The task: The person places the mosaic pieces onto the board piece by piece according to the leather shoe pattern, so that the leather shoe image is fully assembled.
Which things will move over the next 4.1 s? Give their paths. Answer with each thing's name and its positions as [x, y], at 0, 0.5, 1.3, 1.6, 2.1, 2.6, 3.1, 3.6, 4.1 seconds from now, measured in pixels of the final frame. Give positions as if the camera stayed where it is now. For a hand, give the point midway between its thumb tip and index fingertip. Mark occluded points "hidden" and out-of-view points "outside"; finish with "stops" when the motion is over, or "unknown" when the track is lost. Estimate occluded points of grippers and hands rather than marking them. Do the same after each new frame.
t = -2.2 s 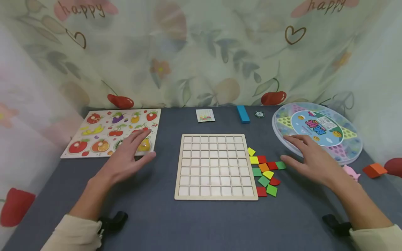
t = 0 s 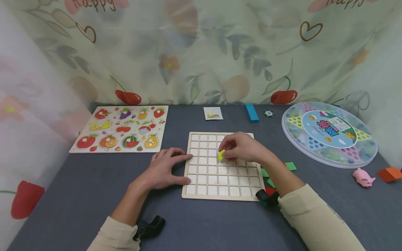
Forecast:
yellow quarter-circle tile: [221, 155] [204, 159] stops
yellow quarter-circle tile: [279, 175] [279, 175] [279, 175] [279, 175] [279, 175] [279, 175] [279, 175] [278, 176] [253, 161]
right hand: [221, 153] [204, 156] [202, 160] [205, 157] [231, 155] [260, 165] [272, 175] [274, 175] [249, 158]

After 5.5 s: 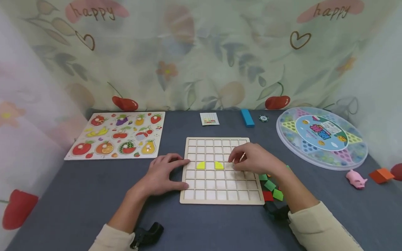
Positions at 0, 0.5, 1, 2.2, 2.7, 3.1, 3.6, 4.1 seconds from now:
yellow square tile: hidden [259, 165] [260, 161] [210, 175] stops
orange square tile: [270, 172] [270, 172] [270, 172] [270, 172] [270, 172] [271, 172] [271, 172] [237, 161]
right hand: [232, 164] [256, 165] [255, 160] [209, 171] [231, 165] [259, 170] [267, 169] [236, 158]

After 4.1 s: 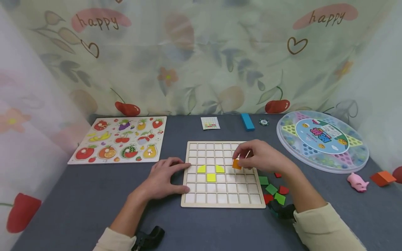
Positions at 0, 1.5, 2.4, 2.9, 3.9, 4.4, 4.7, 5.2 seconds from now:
orange square tile: [237, 164] [201, 178] stops
green square tile: [264, 181] [264, 181] [263, 180] [252, 168] [201, 188] stops
right hand: [236, 161] [223, 166] [260, 178] [248, 166] [200, 182] [203, 182] [216, 177] [243, 179]

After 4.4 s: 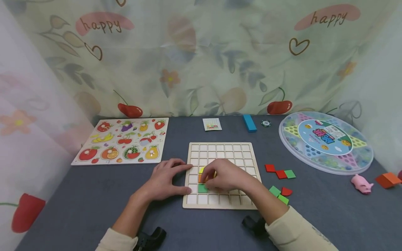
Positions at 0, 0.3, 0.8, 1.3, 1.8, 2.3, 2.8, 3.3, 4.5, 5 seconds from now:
red square tile: [270, 201] [270, 201] [270, 201] [270, 200] [271, 192] [239, 177] [214, 184] [213, 188] stops
right hand: [205, 183] [217, 178] [244, 180] [267, 197] [267, 191] [236, 174] [214, 179] [214, 182] [267, 166] [266, 163]

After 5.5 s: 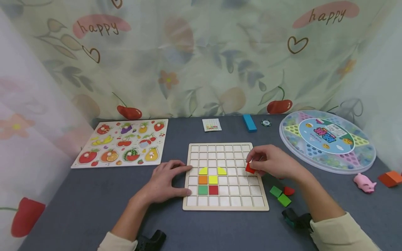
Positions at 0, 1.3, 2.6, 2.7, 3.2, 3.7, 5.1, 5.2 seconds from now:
red square tile: [250, 168] [224, 190] stops
lime green square tile: [284, 200] [284, 200] [284, 200] [284, 200] [284, 200] [284, 201] [235, 187] [234, 189]
right hand: [246, 163] [230, 181] [274, 190] [273, 190] [267, 184] [277, 194] [233, 183] [232, 184]

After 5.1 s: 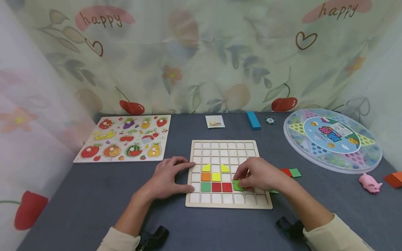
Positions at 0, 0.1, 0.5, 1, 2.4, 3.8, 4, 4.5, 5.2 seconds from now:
green square tile: [274, 192] [274, 192] [274, 192] [274, 192] [248, 186] stops
green square tile: [295, 172] [295, 172] [295, 172] [295, 172] [295, 172] [294, 172] [296, 173] [276, 159] [234, 174]
right hand: [236, 181] [235, 182] [237, 184] [261, 181] [245, 182] [291, 171] [292, 171] [271, 156] [231, 169]

